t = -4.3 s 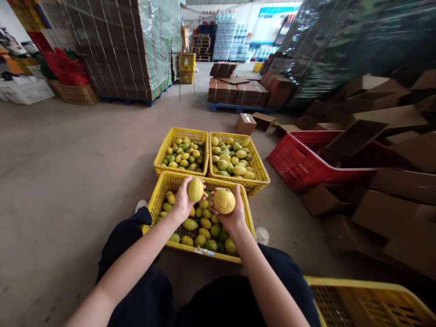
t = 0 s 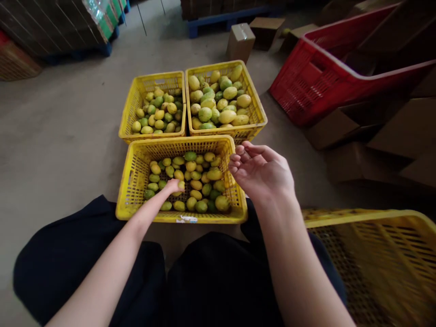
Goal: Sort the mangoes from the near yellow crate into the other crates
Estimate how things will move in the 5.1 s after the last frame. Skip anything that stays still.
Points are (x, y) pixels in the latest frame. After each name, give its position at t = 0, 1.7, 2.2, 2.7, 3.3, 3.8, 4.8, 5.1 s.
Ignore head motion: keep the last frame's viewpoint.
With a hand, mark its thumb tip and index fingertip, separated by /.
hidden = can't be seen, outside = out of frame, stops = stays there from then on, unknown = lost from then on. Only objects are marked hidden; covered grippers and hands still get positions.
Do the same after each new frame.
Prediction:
large pale green mango: hidden (249, 168) (188, 170) (167, 162) (156, 169) (161, 160) (181, 156) (187, 156)
small yellow mango: hidden (187, 180) (148, 160) (149, 164) (137, 168) (140, 163) (145, 155) (145, 157)
left hand: (191, 183)/(187, 181) (191, 166)/(191, 178) (140, 143)/(151, 144) (136, 150)/(153, 149) (123, 152)/(145, 157) unknown
right hand: (248, 147)/(249, 144) (261, 152)/(245, 147) (193, 147)/(184, 154) (166, 153)/(168, 151) (145, 182)/(155, 152) (154, 175)/(163, 144) (189, 146)/(180, 142) (193, 141)/(184, 144)

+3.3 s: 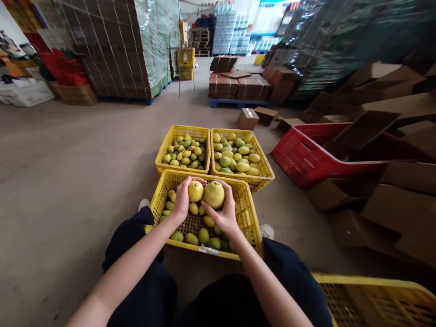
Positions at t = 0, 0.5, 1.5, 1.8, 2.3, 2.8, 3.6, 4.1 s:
large pale green mango: (214, 194) (212, 189) (222, 189) (225, 190) (229, 193) (230, 192) (240, 192) (248, 192)
small yellow mango: (196, 191) (194, 188) (192, 183) (191, 184) (204, 186) (189, 187) (206, 225) (208, 174)
right hand: (203, 202)/(215, 183) (206, 198)/(214, 178) (229, 184)/(223, 180) (231, 181)/(224, 182) (238, 178)/(227, 178) (237, 183)/(225, 177) (247, 183)/(239, 174) (256, 184)/(248, 176)

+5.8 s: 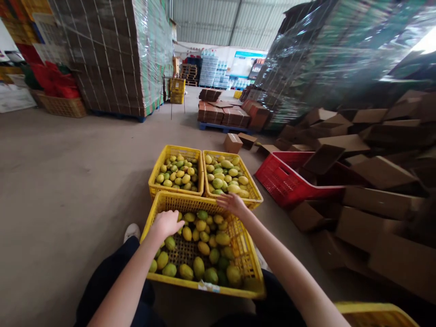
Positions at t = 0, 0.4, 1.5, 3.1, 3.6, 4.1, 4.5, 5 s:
wrinkled yellow-green mango: hidden hidden hidden (269, 243) (245, 230) (234, 226) (229, 229) (231, 230)
large green mango: hidden hidden hidden hidden (201, 209) (197, 218) (198, 222) (205, 229)
left hand: (183, 220)/(177, 217) (181, 232)/(176, 227) (213, 239)/(208, 238) unknown
right hand: (229, 193)/(222, 193) (238, 220)/(233, 215) (263, 233)/(264, 231) (271, 232)/(263, 229) (247, 218)/(241, 219) (237, 211)/(227, 215) (231, 212)/(223, 216) (233, 212)/(223, 218)

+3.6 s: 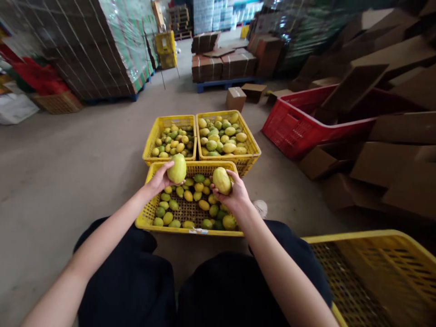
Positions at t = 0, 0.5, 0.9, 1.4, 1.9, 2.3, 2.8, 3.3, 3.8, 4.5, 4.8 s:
wrinkled yellow-green mango: (222, 181) (206, 177) (199, 180) (199, 181) (200, 180) (199, 174) (201, 174) (188, 172) (176, 169) (168, 177) (168, 176)
large green mango: (177, 169) (171, 177) (169, 179) (173, 183) (172, 181) (170, 177) (172, 174) (181, 182) (180, 183) (186, 181) (186, 180)
left hand: (173, 162)/(182, 165) (167, 163)/(175, 164) (165, 162)/(175, 168) (172, 165)/(181, 174) (169, 163)/(178, 171) (165, 163)/(176, 164) (165, 166)/(178, 166) (174, 170)/(181, 167) (170, 163)/(181, 163) (158, 164)/(177, 166) (161, 164)/(174, 167)
right hand: (224, 170)/(218, 171) (208, 163)/(199, 169) (200, 164)/(194, 170) (200, 165)/(192, 172) (201, 165)/(194, 171) (203, 165)/(195, 166) (205, 168)/(197, 168) (177, 182)/(186, 164) (172, 194)/(180, 170) (177, 190)/(185, 170) (177, 190)/(186, 170)

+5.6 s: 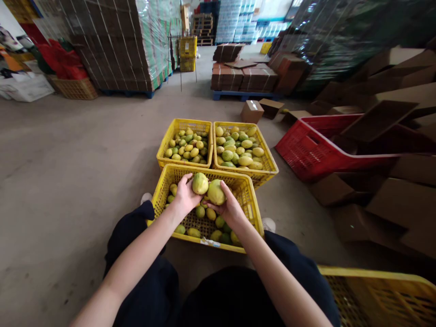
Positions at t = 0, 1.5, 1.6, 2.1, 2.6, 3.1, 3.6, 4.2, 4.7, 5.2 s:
wrinkled yellow-green mango: (200, 183) (201, 182) (199, 184) (199, 181) (194, 180) (193, 182) (211, 213) hidden hidden hidden
large green mango: (217, 193) (216, 193) (217, 191) (220, 190) (227, 192) (231, 193) (245, 188) (245, 188) (206, 224) (229, 190)
left hand: (193, 174)/(203, 172) (190, 172)/(198, 168) (190, 169)/(199, 167) (193, 173)/(202, 167) (187, 172)/(196, 168) (189, 172)/(195, 164) (219, 210)/(225, 209) (171, 163)/(174, 160) (175, 181)/(171, 175) (174, 183)/(172, 179)
right hand: (217, 182)/(211, 183) (218, 182)/(214, 185) (219, 180)/(216, 180) (230, 182)/(223, 177) (237, 182)/(224, 176) (241, 180)/(232, 175) (255, 178)/(248, 170) (256, 179)/(250, 172) (204, 213)/(203, 216) unknown

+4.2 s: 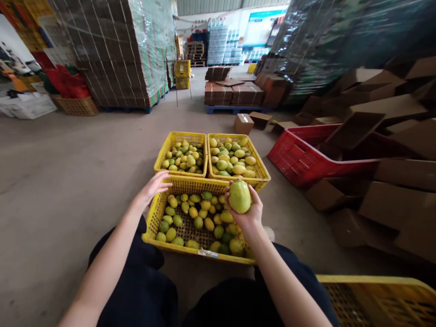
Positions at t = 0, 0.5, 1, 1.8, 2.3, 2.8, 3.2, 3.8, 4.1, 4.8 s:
large green mango: (240, 196) (204, 235) (225, 199) (252, 153) stops
large round yellow mango: (236, 246) (236, 246) (236, 246) (236, 246) (236, 246) (223, 233) (153, 201) (117, 211) (118, 211) (186, 192)
oblong yellow-green mango: (227, 216) (227, 216) (227, 216) (227, 216) (227, 216) (227, 216) (227, 216) (227, 216) (227, 216) (223, 199)
left hand: (167, 172)/(170, 170) (171, 190)/(167, 185) (170, 192)/(168, 188) (181, 238)/(177, 235) unknown
right hand: (245, 186)/(240, 179) (200, 221)/(199, 225) unknown

